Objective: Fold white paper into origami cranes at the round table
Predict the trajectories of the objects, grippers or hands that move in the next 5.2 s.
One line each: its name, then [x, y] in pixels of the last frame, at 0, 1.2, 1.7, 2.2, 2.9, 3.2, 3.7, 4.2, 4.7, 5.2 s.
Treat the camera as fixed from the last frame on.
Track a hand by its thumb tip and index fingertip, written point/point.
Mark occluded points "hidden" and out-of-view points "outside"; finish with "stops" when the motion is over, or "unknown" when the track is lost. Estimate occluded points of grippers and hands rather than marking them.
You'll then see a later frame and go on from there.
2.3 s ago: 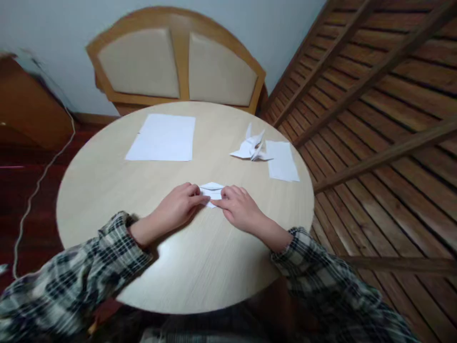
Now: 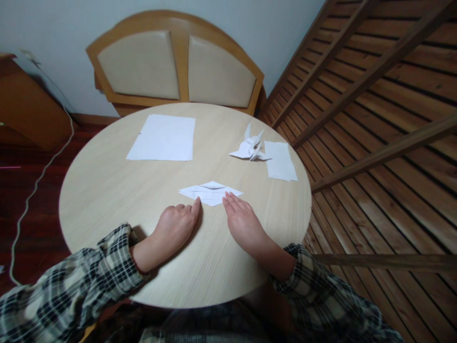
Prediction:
white diamond-shaped folded paper: [211, 192] [211, 188] [209, 189] [210, 189] [212, 187] [210, 188] [210, 188] [210, 183] [212, 179] [211, 196]
left hand: [189, 213]/[196, 200] [208, 188]/[206, 177] [207, 188]/[207, 179] [209, 188]/[208, 188] [208, 199]/[207, 193] [206, 195]/[208, 193] [205, 201]/[208, 192] [204, 195]/[208, 193] [202, 180]/[206, 179] [204, 195]/[204, 197]
right hand: [231, 213]/[222, 199] [224, 183]/[213, 189] [222, 187]/[214, 187] [220, 193]/[214, 188] [222, 194]/[214, 191] [216, 203]/[212, 190] [215, 196]/[212, 193] [213, 198]/[211, 190] [229, 173]/[225, 156] [220, 182]/[216, 179]

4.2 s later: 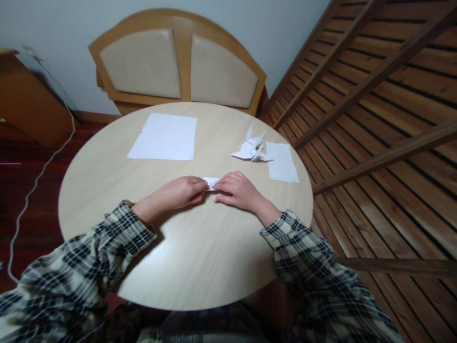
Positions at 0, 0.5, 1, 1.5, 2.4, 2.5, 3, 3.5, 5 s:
white diamond-shaped folded paper: [211, 184] [213, 180] [213, 197] [212, 202] [213, 179] [210, 180] [210, 178] [204, 185] [206, 189]
left hand: [205, 195]/[209, 194] [203, 181]/[207, 180] [205, 196]/[205, 198] [207, 196]/[206, 198] [210, 182]/[210, 182] [207, 179]/[207, 181] [209, 184]/[210, 179] [203, 190]/[202, 189] [204, 180]/[207, 176]
right hand: [215, 199]/[212, 191] [231, 174]/[227, 157] [221, 183]/[218, 180] [214, 195]/[217, 198] [219, 179]/[220, 181] [215, 185]/[215, 184] [217, 182]/[217, 190] [217, 198]/[206, 191] [212, 200]/[209, 198]

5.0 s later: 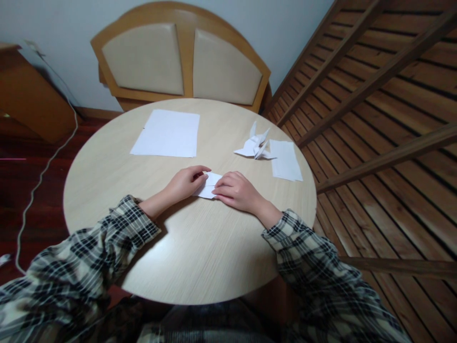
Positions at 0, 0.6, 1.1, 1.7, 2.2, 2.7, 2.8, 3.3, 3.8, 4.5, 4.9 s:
left hand: [207, 176]/[211, 172] [213, 180]/[217, 175] [210, 197]/[206, 192] [211, 193]/[204, 192] [210, 187]/[205, 190] [212, 187]/[203, 190] [212, 187]/[203, 190] [212, 188]/[202, 190] [211, 188]/[205, 190] [210, 188]/[205, 187] [210, 187]/[207, 187]
right hand: [215, 196]/[212, 195] [216, 199]/[213, 198] [220, 193]/[218, 192] [219, 192]/[220, 192] [219, 186]/[223, 190] stops

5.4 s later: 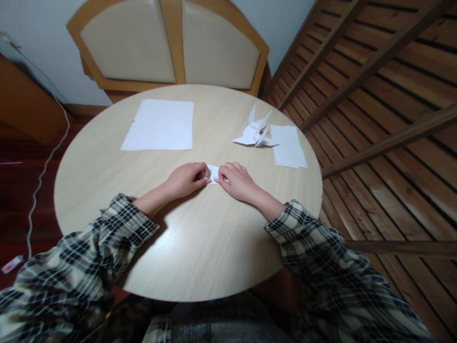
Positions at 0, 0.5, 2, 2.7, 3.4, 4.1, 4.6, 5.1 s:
left hand: [208, 181]/[206, 179] [201, 181]/[204, 182] [203, 185]/[213, 187] [201, 185]/[212, 187] [198, 184]/[208, 186] [196, 185]/[206, 185] [196, 186]/[209, 186] [193, 185]/[202, 187]
right hand: [217, 178]/[220, 180] [216, 178]/[220, 180] [215, 179]/[217, 176] [224, 178]/[217, 179] [227, 179]/[218, 181] [225, 182]/[216, 185] [223, 184]/[213, 186] [230, 177]/[222, 183]

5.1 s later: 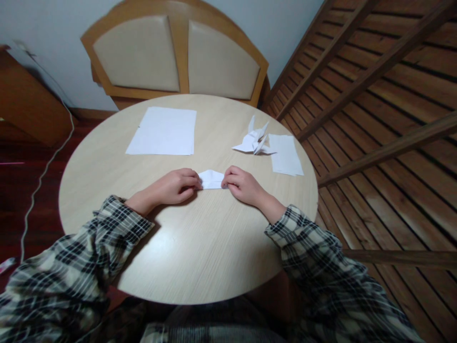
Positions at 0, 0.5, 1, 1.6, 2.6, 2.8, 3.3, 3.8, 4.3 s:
left hand: [194, 189]/[203, 191] [205, 195]/[214, 190] [205, 192]/[211, 187] [208, 193]/[209, 183] [207, 197]/[209, 184] [208, 194]/[209, 187] [207, 191]/[208, 186] stops
right hand: [229, 183]/[221, 188] [221, 183]/[214, 175] [223, 184]/[220, 184] [225, 188]/[214, 188] [219, 193]/[216, 189] [218, 192]/[217, 189] [219, 193]/[216, 190] [215, 192]/[214, 192] [216, 188]/[219, 190]

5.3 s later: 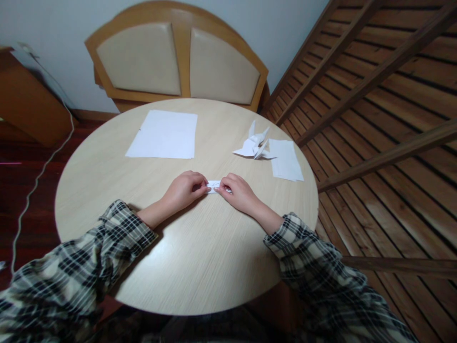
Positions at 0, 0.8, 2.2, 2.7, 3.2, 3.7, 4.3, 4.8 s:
right hand: [215, 188]/[222, 192] [216, 186]/[219, 191] [216, 187]/[219, 192] [216, 187]/[219, 190] [217, 188]/[218, 186] [221, 188]/[217, 187] [227, 189]/[221, 186] [228, 187]/[221, 186]

